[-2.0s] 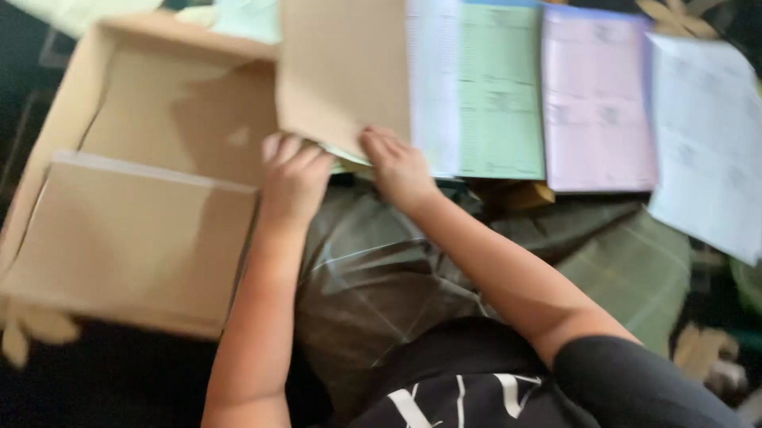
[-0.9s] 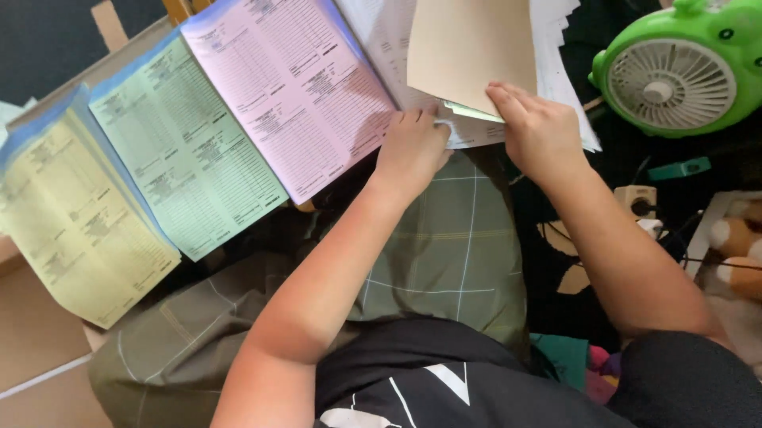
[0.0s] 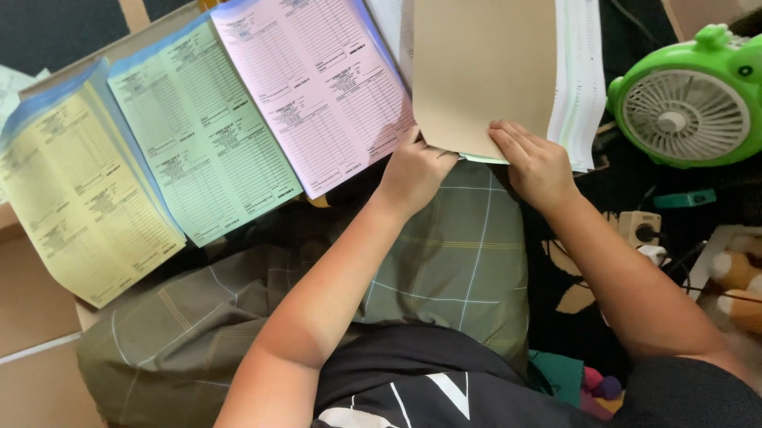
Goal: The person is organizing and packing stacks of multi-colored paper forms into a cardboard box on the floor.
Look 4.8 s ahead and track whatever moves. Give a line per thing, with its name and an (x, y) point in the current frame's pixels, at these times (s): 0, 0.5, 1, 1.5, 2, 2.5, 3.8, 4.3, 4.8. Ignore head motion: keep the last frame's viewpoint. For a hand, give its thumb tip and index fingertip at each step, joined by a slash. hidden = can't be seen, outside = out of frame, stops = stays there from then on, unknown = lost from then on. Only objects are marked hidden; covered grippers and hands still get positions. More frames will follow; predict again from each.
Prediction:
bundle of multi-colored forms with brown cover: (500, 71) (499, 65) (517, 37) (317, 80) (303, 87) (209, 60) (181, 141) (182, 144) (170, 151)
left hand: (449, 151)/(451, 159) (453, 149)/(455, 157) (356, 169)/(329, 154) (346, 199)/(321, 161) (314, 173)/(312, 180) (224, 232)/(215, 224) (235, 238)/(217, 230) (216, 223)/(214, 226) (206, 224)/(202, 226)
right hand: (509, 144)/(490, 132) (496, 147)/(488, 130) (542, 86)/(543, 67) (369, 138)/(349, 131) (372, 164)/(343, 140) (282, 91)/(233, 74) (256, 217)/(221, 195) (250, 232)/(217, 197) (242, 221)/(217, 198)

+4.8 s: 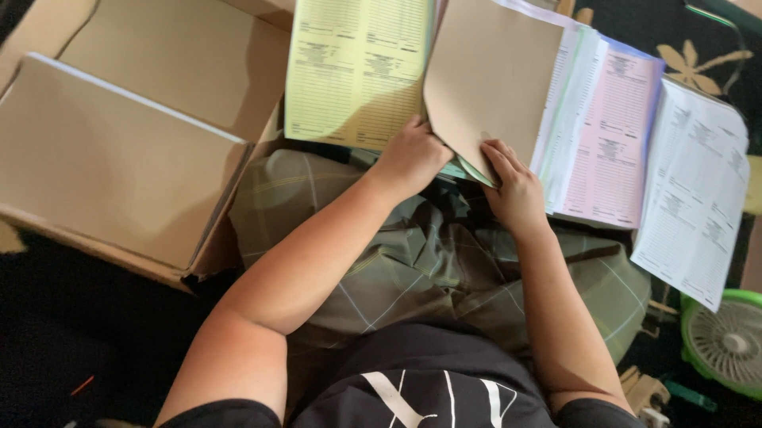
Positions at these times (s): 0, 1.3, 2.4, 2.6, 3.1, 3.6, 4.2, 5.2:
bundle of multi-colored forms with brown cover: (500, 89) (506, 88) (377, 53) (374, 54) (372, 54) (373, 54) (403, 3) (531, 114)
left hand: (452, 157)/(447, 155) (435, 129)/(437, 111) (342, 152)/(326, 140) (338, 140)/(321, 135) (331, 139)/(314, 133) (340, 146)/(319, 137) (302, 52)/(270, 17) (477, 89)/(430, 87)
right hand: (474, 177)/(481, 147) (490, 170)/(487, 145) (383, 135)/(369, 110) (382, 141)/(370, 112) (365, 151)/(367, 112) (364, 148)/(368, 109) (441, 92)/(426, 59) (590, 146)/(590, 148)

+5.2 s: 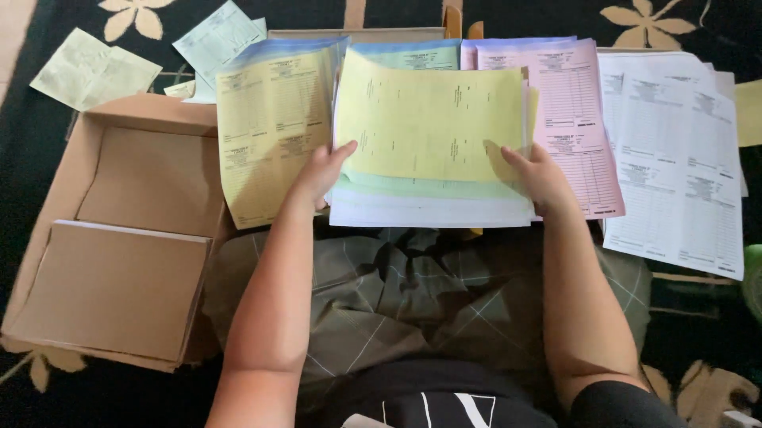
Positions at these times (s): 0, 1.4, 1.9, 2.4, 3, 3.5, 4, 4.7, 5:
bundle of multi-colored forms with brown cover: (431, 140) (428, 114) (447, 99) (449, 118) (445, 127) (428, 102) (438, 124) (438, 118) (432, 132)
left hand: (361, 141)/(338, 147) (326, 141)/(317, 114) (361, 137)/(341, 119) (337, 146)/(305, 116) (344, 139)/(333, 108) (351, 128)/(298, 105) (338, 150)/(313, 117) (347, 140)/(341, 122) (340, 127)/(276, 110)
right hand: (499, 151)/(512, 149) (523, 156)/(555, 107) (498, 137)/(517, 113) (517, 151)/(541, 119) (514, 145)/(521, 127) (482, 127)/(519, 100) (520, 143)/(536, 111) (516, 145)/(517, 123) (516, 131)/(528, 120)

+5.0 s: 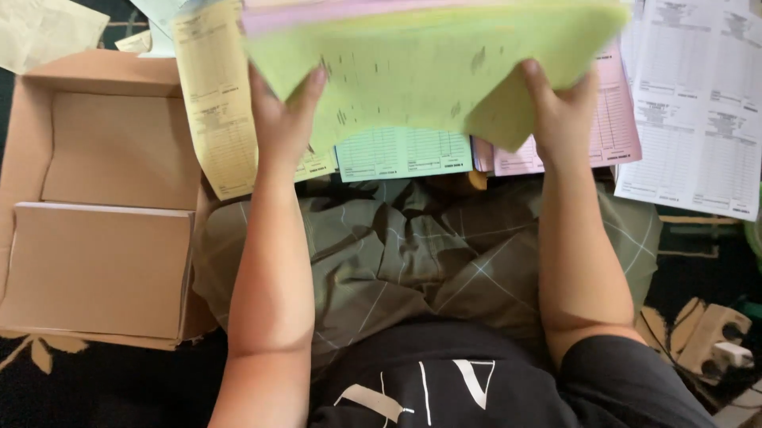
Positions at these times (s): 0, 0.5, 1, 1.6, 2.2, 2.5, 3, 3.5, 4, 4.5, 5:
bundle of multi-colored forms with brown cover: (429, 69) (437, 49) (433, 49) (449, 81) (447, 33) (447, 64) (454, 35) (442, 41) (445, 51) (417, 65) (429, 67)
left hand: (320, 68)/(243, 53) (326, 80)/(321, 54) (354, 72)/(335, 48) (336, 87)/(297, 48) (321, 82)/(310, 57) (339, 82)/(267, 55) (333, 76)/(334, 65) (343, 72)/(299, 47) (320, 90)/(299, 62) (360, 89)/(369, 61) (328, 86)/(296, 49)
right hand: (526, 62)/(539, 49) (526, 78)/(532, 52) (495, 76)/(504, 54) (562, 67)/(579, 48) (530, 78)/(535, 51) (543, 67)/(562, 29) (540, 76)/(548, 61) (494, 71)/(535, 40) (546, 80)/(574, 41) (493, 88)/(470, 54) (531, 69)/(552, 25)

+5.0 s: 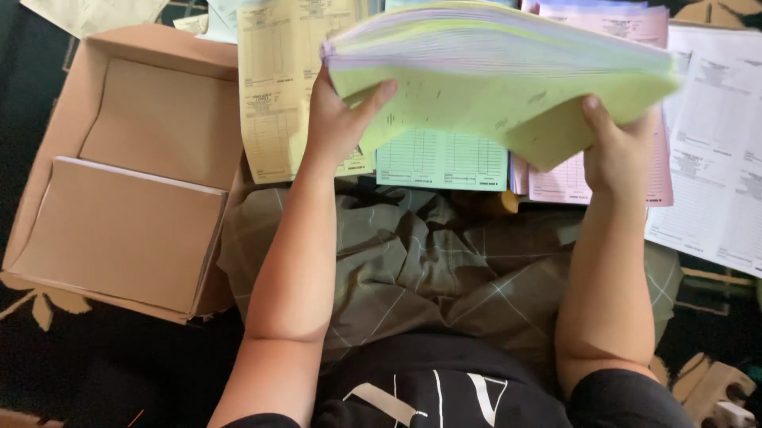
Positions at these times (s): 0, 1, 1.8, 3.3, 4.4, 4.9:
bundle of multi-colored forms with brown cover: (491, 83) (479, 72) (486, 63) (481, 89) (480, 78) (489, 88)
left hand: (394, 86)/(367, 48) (384, 86)/(358, 62) (395, 78)/(358, 52) (372, 83)/(348, 53) (414, 90)/(421, 65) (383, 80)/(346, 34)
right hand: (587, 99)/(610, 62) (530, 99)/(567, 82) (538, 91)/(578, 73) (585, 99)/(606, 73) (539, 109)/(531, 105) (599, 87)/(617, 72)

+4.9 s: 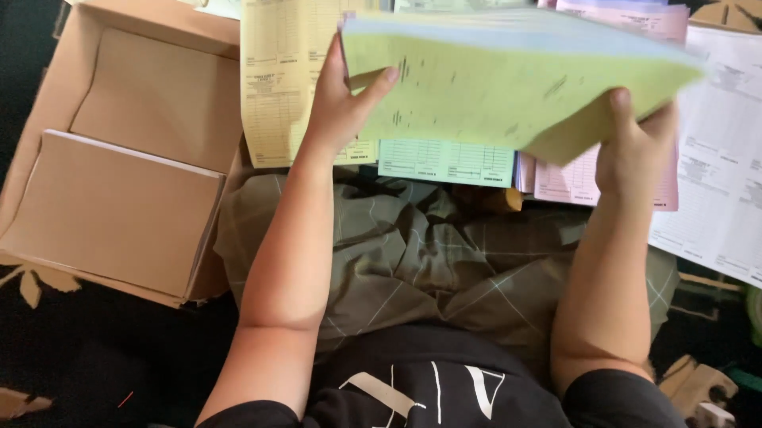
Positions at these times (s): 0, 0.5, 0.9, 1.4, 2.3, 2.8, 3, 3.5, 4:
bundle of multi-colored forms with brown cover: (506, 83) (518, 70) (499, 91) (469, 95) (488, 67) (485, 121) (485, 64) (506, 110) (476, 135)
left hand: (399, 69)/(361, 17) (401, 87)/(380, 52) (388, 86)/(399, 50) (380, 103)/(298, 77) (394, 98)/(381, 83) (394, 118)/(372, 82) (396, 87)/(380, 72) (402, 126)/(380, 83) (408, 132)/(400, 116)
right hand: (618, 89)/(636, 75) (604, 115)/(613, 87) (594, 116)/(627, 63) (578, 120)/(595, 85) (565, 101)/(577, 91) (567, 136)/(580, 117) (544, 110)/(574, 91) (599, 139)/(640, 82) (492, 124)/(509, 115)

